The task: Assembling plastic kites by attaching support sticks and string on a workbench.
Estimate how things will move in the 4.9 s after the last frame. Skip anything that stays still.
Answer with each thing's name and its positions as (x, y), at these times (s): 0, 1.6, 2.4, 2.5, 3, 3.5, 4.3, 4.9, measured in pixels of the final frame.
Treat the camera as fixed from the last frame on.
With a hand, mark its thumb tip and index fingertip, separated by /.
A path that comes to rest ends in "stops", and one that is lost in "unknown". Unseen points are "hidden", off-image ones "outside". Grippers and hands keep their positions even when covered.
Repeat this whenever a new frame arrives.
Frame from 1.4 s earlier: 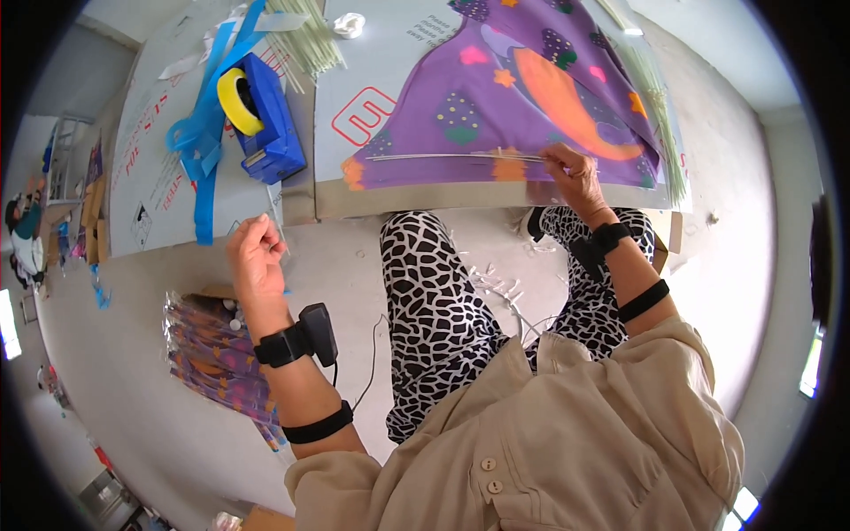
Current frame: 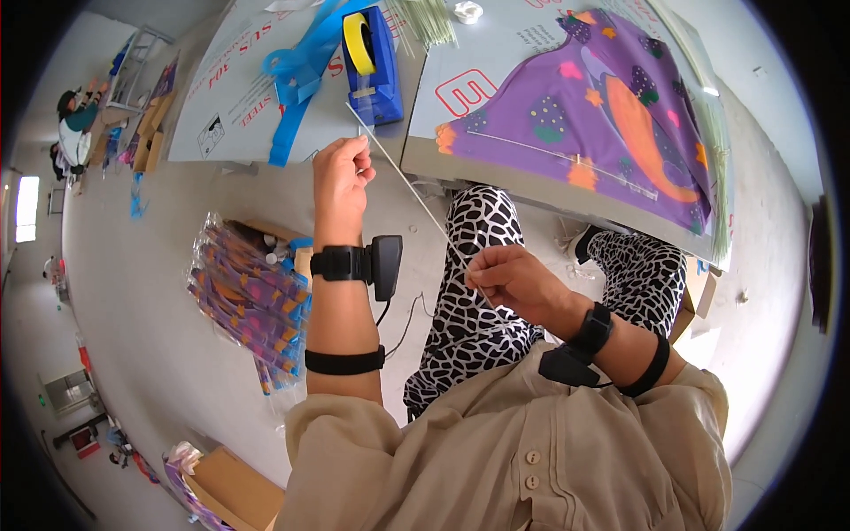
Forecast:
thin white support stick: (417, 198) (371, 204) (350, 170) stops
long strip of clear tape: hidden hidden (368, 201) (367, 201) (375, 187) (379, 193) (383, 195) (471, 205)
left hand: (361, 136)/(361, 150) (371, 274)/(375, 288) (354, 290)/(355, 301) (350, 294)/(351, 303) (375, 299)/(375, 310) (385, 306)/(385, 316) (395, 304)/(395, 312) (398, 295)/(398, 296)
right hand: (472, 273)/(474, 277) (400, 292)/(398, 294) (347, 162)/(344, 162) (356, 142)/(353, 142) (385, 94)/(383, 102) (381, 103)/(385, 103) (379, 103)/(383, 106) (557, 89)/(551, 91)

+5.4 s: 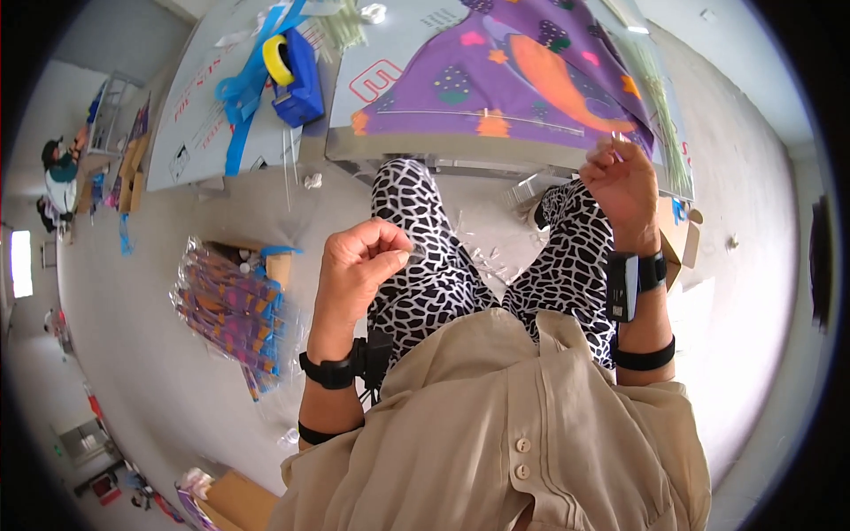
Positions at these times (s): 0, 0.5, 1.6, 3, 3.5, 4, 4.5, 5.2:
long strip of clear tape: (511, 194) (489, 164) (459, 120) stops
left hand: (402, 256)/(406, 251) (377, 182)/(384, 177) (373, 118)/(370, 119) stops
right hand: (618, 141)/(618, 143) (597, 163)/(605, 163) (549, 118)/(555, 127) (542, 118)/(551, 130) stops

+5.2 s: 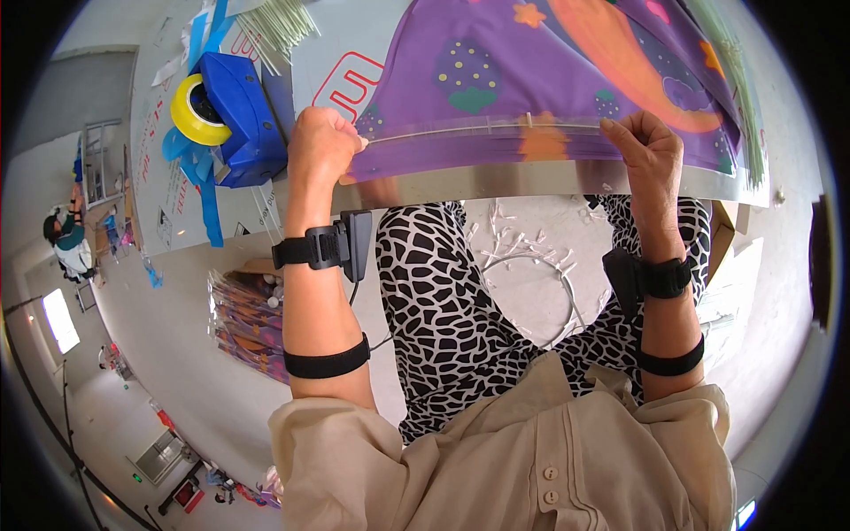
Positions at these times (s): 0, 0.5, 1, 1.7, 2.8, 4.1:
long strip of clear tape: (485, 127) (481, 127) (475, 128) (473, 131) (499, 110) (499, 110)
left hand: (361, 142)/(351, 140) (356, 141)/(344, 141) (356, 144)/(344, 144) (355, 146)/(343, 146) (515, 170)/(487, 112) unknown
right hand: (606, 123)/(617, 141) (604, 123)/(612, 137) (599, 125)/(612, 137) (596, 124)/(608, 137) (510, 170)/(512, 110) (591, 158)/(642, 119)

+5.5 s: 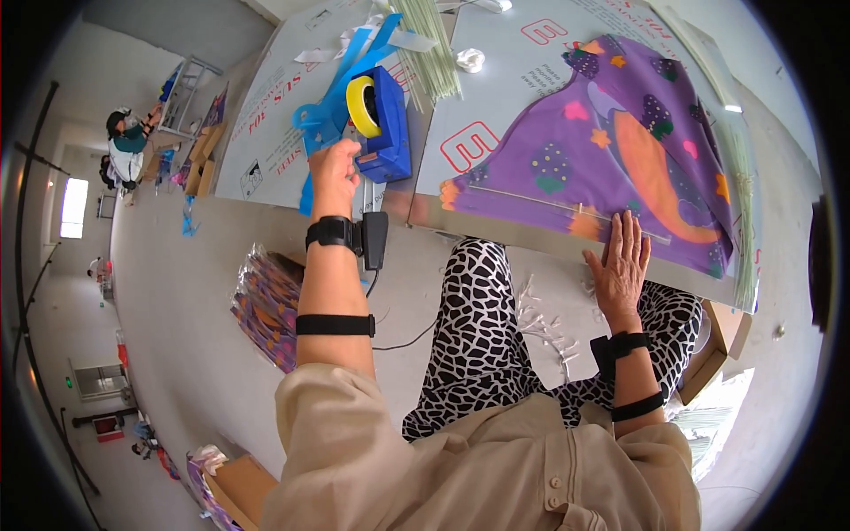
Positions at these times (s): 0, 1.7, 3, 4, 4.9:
short piece of clear tape: hidden (358, 153) (429, 200) (569, 189) (572, 204)
left hand: (357, 143)/(346, 148) (357, 150)/(344, 141) (434, 206)/(420, 195) (566, 210)/(564, 192) (560, 205)/(573, 175)

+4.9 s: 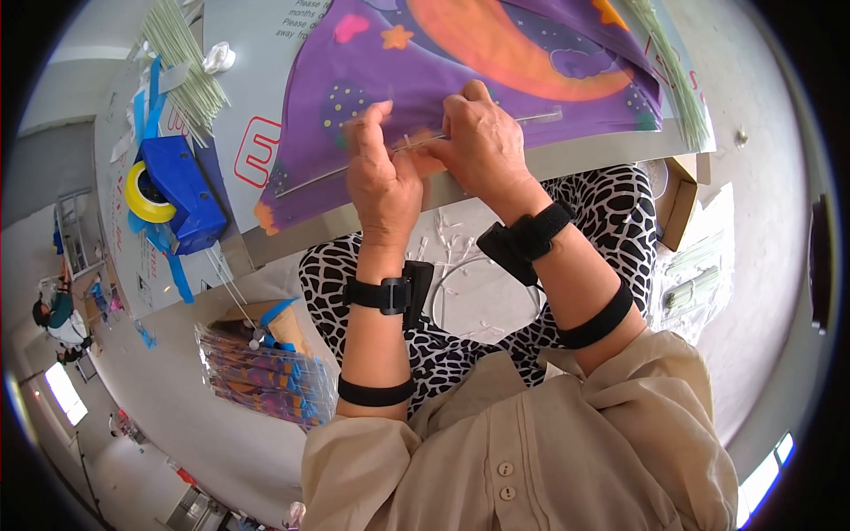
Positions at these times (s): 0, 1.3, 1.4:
left hand: (389, 150)/(381, 107) (386, 166)/(393, 153) (386, 166)/(393, 153)
right hand: (430, 143)/(457, 130) (430, 126)/(453, 116) (430, 125)/(453, 116)

